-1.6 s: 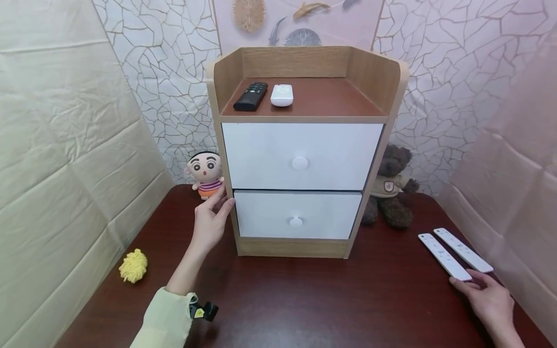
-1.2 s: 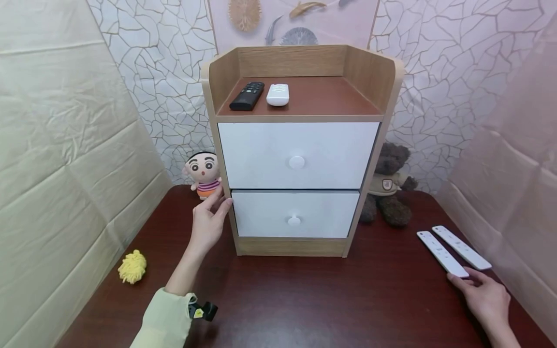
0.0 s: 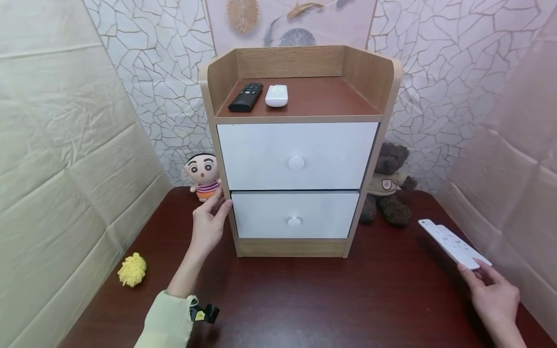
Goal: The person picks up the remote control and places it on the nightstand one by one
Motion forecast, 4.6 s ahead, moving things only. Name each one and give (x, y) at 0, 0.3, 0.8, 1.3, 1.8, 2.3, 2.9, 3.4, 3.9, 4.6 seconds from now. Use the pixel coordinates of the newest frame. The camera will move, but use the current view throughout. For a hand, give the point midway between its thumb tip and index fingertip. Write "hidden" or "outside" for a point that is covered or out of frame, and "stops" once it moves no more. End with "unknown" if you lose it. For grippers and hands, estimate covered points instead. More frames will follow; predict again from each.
white remote control: (447, 245) (443, 232) (434, 217) (428, 209) (421, 196) (402, 174) (382, 148) (358, 118) (344, 91) (324, 71)
right hand: (470, 261) (465, 249) (460, 238) (458, 233) (455, 222) (436, 200) (413, 174) (386, 144) (370, 114) (346, 92)

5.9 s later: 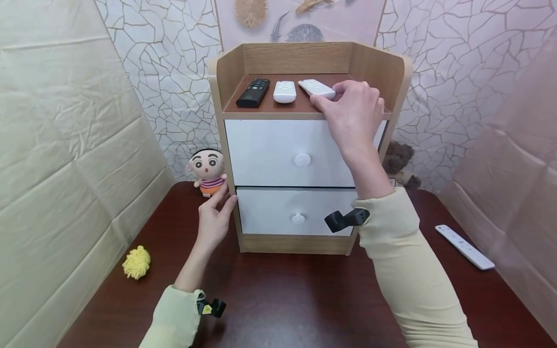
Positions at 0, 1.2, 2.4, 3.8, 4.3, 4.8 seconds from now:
right hand: (327, 93) (341, 84) (495, 191) (490, 250) (489, 257) (488, 258)

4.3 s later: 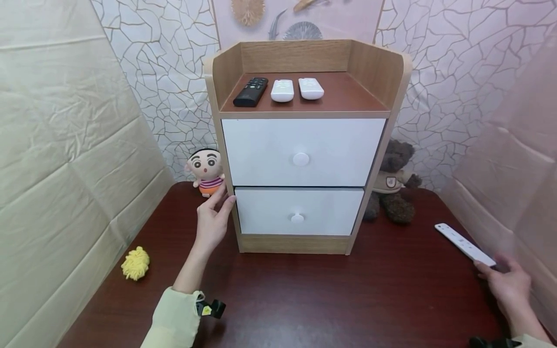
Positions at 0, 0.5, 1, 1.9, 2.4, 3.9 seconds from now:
white remote control: (465, 245) (466, 245) (465, 245) (466, 247) (463, 237) (442, 184)
right hand: (491, 256) (489, 257) (485, 260) (484, 259) (478, 252) (466, 206)

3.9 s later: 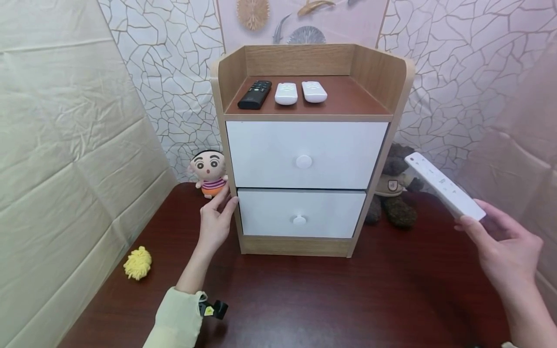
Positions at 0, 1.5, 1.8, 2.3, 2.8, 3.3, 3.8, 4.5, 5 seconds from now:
white remote control: (445, 187) (400, 144) (391, 120) (364, 86) (348, 78) (344, 76) (343, 83) (340, 93) (339, 94)
right hand: (468, 209) (428, 172) (415, 147) (386, 108) (366, 96) (355, 92) (352, 92) (348, 94) (347, 95)

